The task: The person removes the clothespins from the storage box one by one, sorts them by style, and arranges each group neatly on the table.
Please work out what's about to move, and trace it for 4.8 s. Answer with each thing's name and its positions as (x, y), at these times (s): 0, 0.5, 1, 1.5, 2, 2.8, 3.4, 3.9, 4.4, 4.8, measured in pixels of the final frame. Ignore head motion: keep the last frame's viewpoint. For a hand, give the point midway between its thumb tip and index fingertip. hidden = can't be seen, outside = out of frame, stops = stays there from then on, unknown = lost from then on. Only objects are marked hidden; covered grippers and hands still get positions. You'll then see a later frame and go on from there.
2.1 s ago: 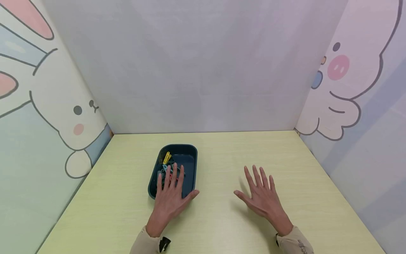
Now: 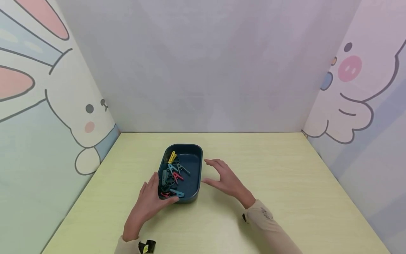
right hand: (203, 172) (191, 169) (180, 169) (179, 170) (179, 170) (180, 174) (182, 175) (182, 173) (180, 171) (178, 171)

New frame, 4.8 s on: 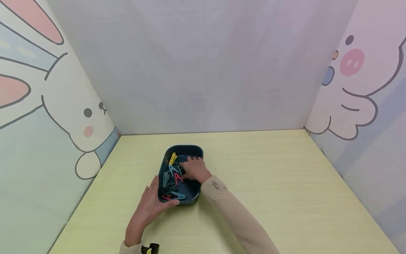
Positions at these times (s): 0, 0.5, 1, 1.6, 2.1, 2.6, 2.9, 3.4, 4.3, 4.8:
dark teal clothespin: (180, 170) (180, 170) (180, 170) (180, 170) (180, 170) (180, 171) (180, 171) (181, 170) (184, 162) (205, 158)
right hand: (179, 173) (178, 173) (178, 173) (178, 173) (179, 174) (179, 174) (179, 174) (179, 174) (183, 164) (202, 160)

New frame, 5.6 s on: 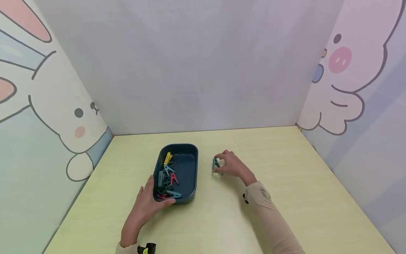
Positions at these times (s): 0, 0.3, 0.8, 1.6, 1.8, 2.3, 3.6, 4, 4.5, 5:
right hand: (214, 167) (216, 168) (217, 169) (216, 167) (212, 163) (199, 160) (162, 176) (160, 179) stops

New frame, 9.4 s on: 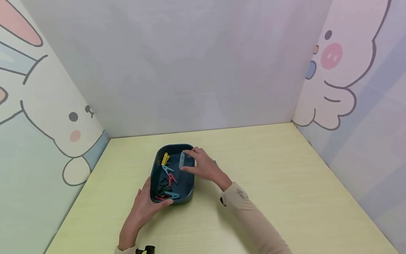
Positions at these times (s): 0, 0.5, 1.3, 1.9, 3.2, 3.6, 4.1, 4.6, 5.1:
dark teal clothespin: (182, 160) (201, 156) (224, 159) (232, 162) (233, 168) stops
right hand: (181, 162) (200, 158) (224, 161) (233, 163) (236, 166) (233, 163) (217, 159) (194, 162) (179, 171)

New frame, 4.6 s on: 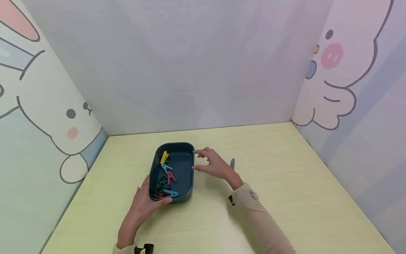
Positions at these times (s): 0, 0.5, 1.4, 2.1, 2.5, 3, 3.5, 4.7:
right hand: (193, 161) (178, 170) (167, 177) (165, 177) (166, 178) (166, 179) (166, 181) (167, 182)

